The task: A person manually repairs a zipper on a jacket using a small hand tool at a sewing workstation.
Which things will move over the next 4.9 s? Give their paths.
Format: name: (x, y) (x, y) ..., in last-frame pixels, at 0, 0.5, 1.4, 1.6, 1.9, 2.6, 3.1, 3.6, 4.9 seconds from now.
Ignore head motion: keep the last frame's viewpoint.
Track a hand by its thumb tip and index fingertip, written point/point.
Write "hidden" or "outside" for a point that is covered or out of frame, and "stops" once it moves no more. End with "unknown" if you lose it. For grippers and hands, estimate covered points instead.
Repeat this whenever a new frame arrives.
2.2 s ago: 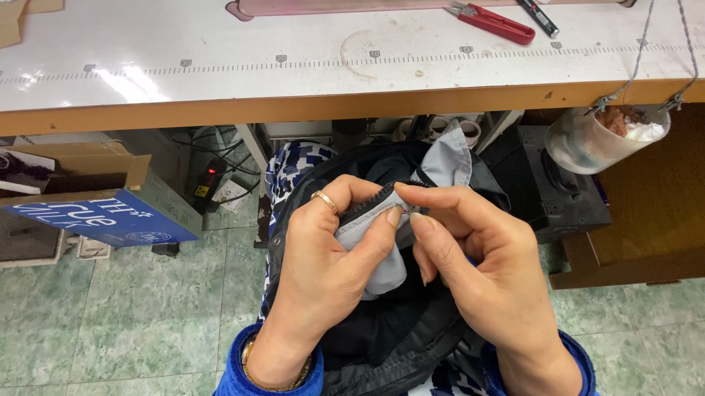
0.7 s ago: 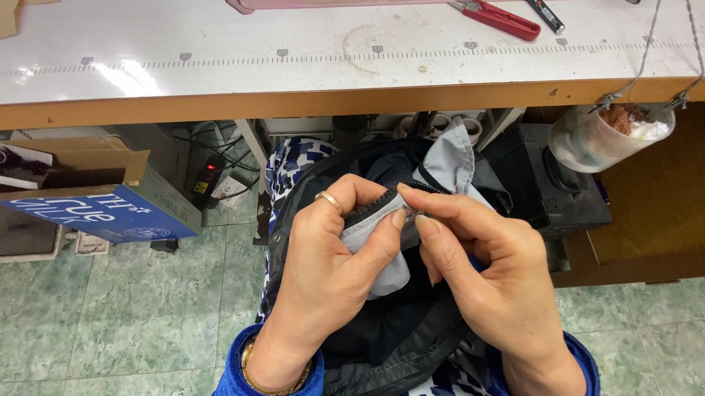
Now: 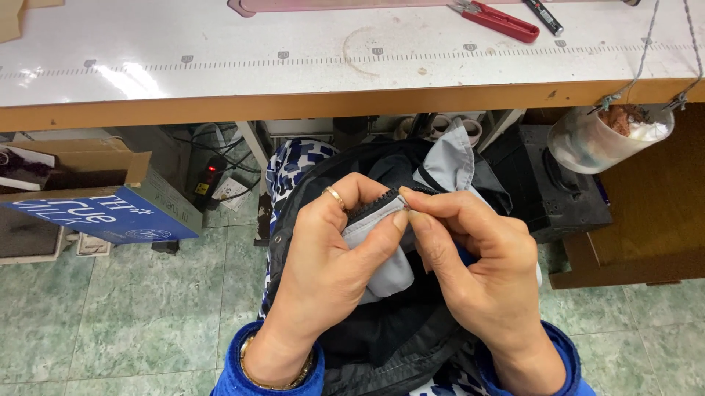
black and grey zippered jacket: (388, 280) (389, 280) (391, 279) (390, 278) (390, 278) (389, 279) (398, 278) (412, 260) (399, 273)
blue-handled seam ripper: (460, 251) (463, 253) (468, 256) (468, 255) (467, 255) (454, 252) (450, 162) (504, 167) (472, 235)
left hand: (401, 214)/(393, 219) (398, 209)/(383, 214) (393, 211)/(384, 209) (393, 212)/(384, 210) (393, 213)/(384, 211) (397, 211)/(387, 213) (401, 217)/(391, 216) (370, 154)/(389, 151) (366, 189)/(374, 213)
right hand: (419, 220)/(404, 200) (429, 211)/(405, 194) (422, 220)/(401, 198) (422, 222)/(401, 199) (420, 223)/(400, 199) (413, 217)/(401, 203) (449, 172)/(426, 154) (461, 147)/(469, 154) (421, 205)/(407, 177)

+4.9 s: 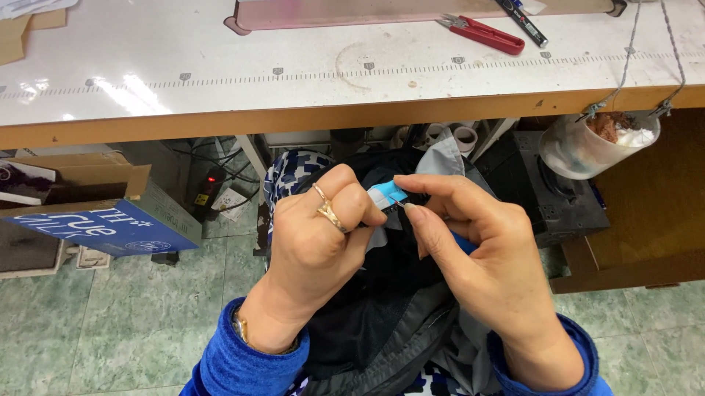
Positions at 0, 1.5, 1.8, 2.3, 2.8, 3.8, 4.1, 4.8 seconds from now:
left hand: (358, 200)/(365, 222) (364, 203)/(373, 211) (359, 200)/(370, 207) (370, 193)/(364, 218) (377, 201)/(373, 226) (366, 196)/(371, 227) (375, 190)/(368, 224) (366, 191)/(357, 231)
right hand: (410, 214)/(396, 188) (408, 205)/(390, 183) (414, 190)/(393, 175) (411, 203)/(395, 174) (447, 155)/(418, 165) (410, 221)/(398, 198) (412, 216)/(400, 194) (407, 217)/(398, 192)

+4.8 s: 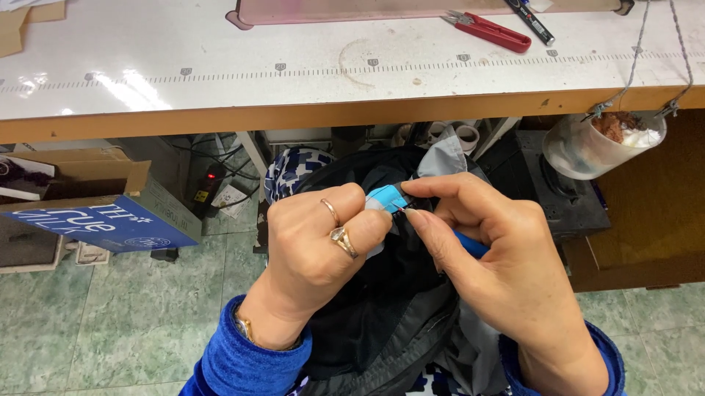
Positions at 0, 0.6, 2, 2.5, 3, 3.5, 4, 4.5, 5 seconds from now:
blue-handled seam ripper: (465, 242) (462, 240) (441, 247) (453, 245) (466, 243) (463, 241) (456, 244) stops
left hand: (371, 192)/(361, 233) (371, 194)/(375, 225) (370, 188)/(374, 222) (375, 194)/(380, 227) (364, 192)/(371, 226) (371, 192)/(372, 228) (367, 186)/(372, 216) (375, 204)/(380, 216) (383, 196)/(380, 224)
right hand: (412, 219)/(403, 193) (417, 201)/(404, 193) (402, 218)/(403, 191) (427, 168)/(422, 185) (412, 213)/(395, 185) (409, 213)/(394, 187) (405, 217)/(386, 182) (402, 216)/(385, 184) (412, 202)/(393, 187)

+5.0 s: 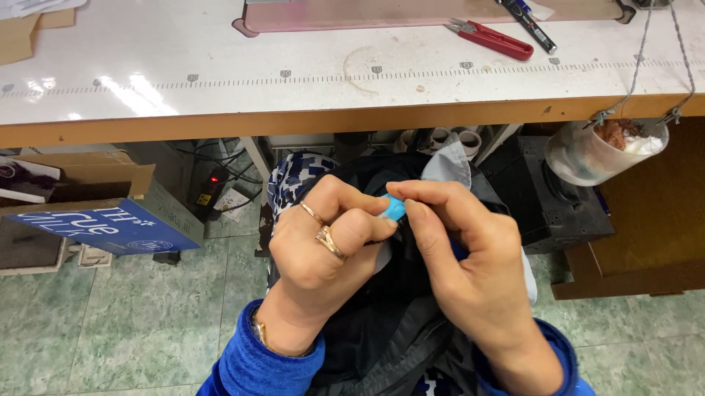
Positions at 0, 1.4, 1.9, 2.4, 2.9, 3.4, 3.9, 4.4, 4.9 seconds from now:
blue-handled seam ripper: (456, 249) (465, 252) (445, 254) (446, 247) (481, 254) (477, 258) (477, 260) (477, 259) (469, 259)
left hand: (386, 202)/(383, 229) (385, 210)/(383, 231) (376, 198)/(377, 228) (389, 208)/(394, 235) (375, 204)/(390, 217) (379, 205)/(395, 224) (382, 213)/(398, 224) (390, 212)/(397, 223) (390, 219)/(397, 224)
right hand: (415, 208)/(396, 192) (420, 226)/(392, 192) (405, 219)/(391, 191) (410, 204)/(397, 200) (433, 218)/(405, 194) (429, 224)/(405, 196) (429, 228)/(406, 195) (427, 229)/(407, 195) (424, 231)/(404, 194)

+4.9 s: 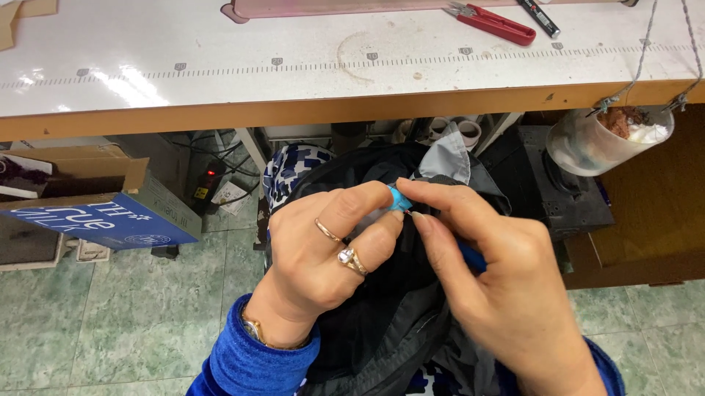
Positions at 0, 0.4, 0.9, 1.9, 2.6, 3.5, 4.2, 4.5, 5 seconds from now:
black and grey zippered jacket: (394, 278) (389, 278) (387, 280) (396, 279) (396, 276) (396, 278) (396, 272) (373, 239) (386, 263)
blue-handled seam ripper: (469, 255) (445, 253) (435, 251) hidden (469, 248) hidden (458, 179) (411, 97) (420, 187)
left hand: (387, 214)/(395, 219) (368, 200)/(388, 211) (371, 190)/(379, 211) (368, 195)/(379, 221) (374, 201)/(384, 221) (377, 202)/(384, 214) (391, 247)/(361, 224) (341, 221)/(325, 250) (379, 203)/(363, 197)
right hand: (423, 226)/(402, 187) (411, 219)/(397, 184) (402, 212)/(394, 183) (436, 191)/(404, 178) (417, 217)/(398, 191) (442, 191)/(422, 184) (432, 174)/(436, 184) (396, 109)/(402, 121) (386, 181)/(397, 194)

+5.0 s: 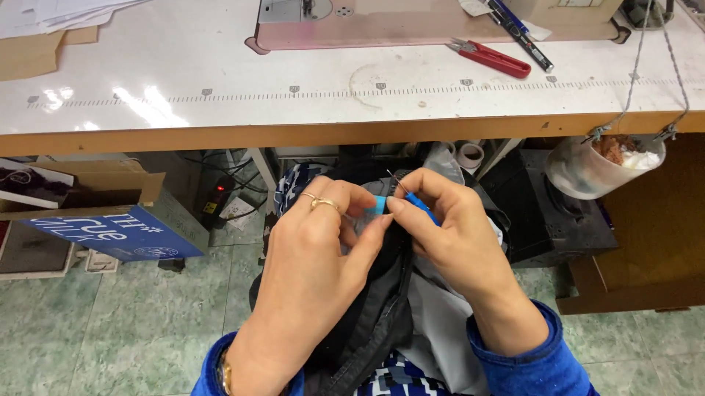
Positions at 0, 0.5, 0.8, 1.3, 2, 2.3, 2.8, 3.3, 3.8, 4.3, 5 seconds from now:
blue-handled seam ripper: (420, 206) (426, 222) (430, 223) (436, 236) (434, 230) (433, 236) (440, 267) (439, 269) hidden hidden hidden
left hand: (382, 219)/(368, 213) (377, 235)/(369, 243) (379, 235)/(381, 246) (379, 230)/(381, 241) (385, 229)/(378, 242) (384, 223)/(381, 236) (384, 217)/(383, 228) (383, 219)/(382, 229) (382, 223)/(386, 228) (381, 220)/(382, 239) (379, 214)/(375, 238)
right hand: (389, 199)/(399, 211) (398, 221)/(409, 230) (401, 217)/(406, 225) (404, 230)/(403, 228) (404, 219)/(406, 220) (402, 212)/(403, 216) (410, 233)/(392, 209) (408, 232)/(392, 209) (410, 235)/(400, 215) (407, 234)/(395, 216) (404, 228)/(397, 212)

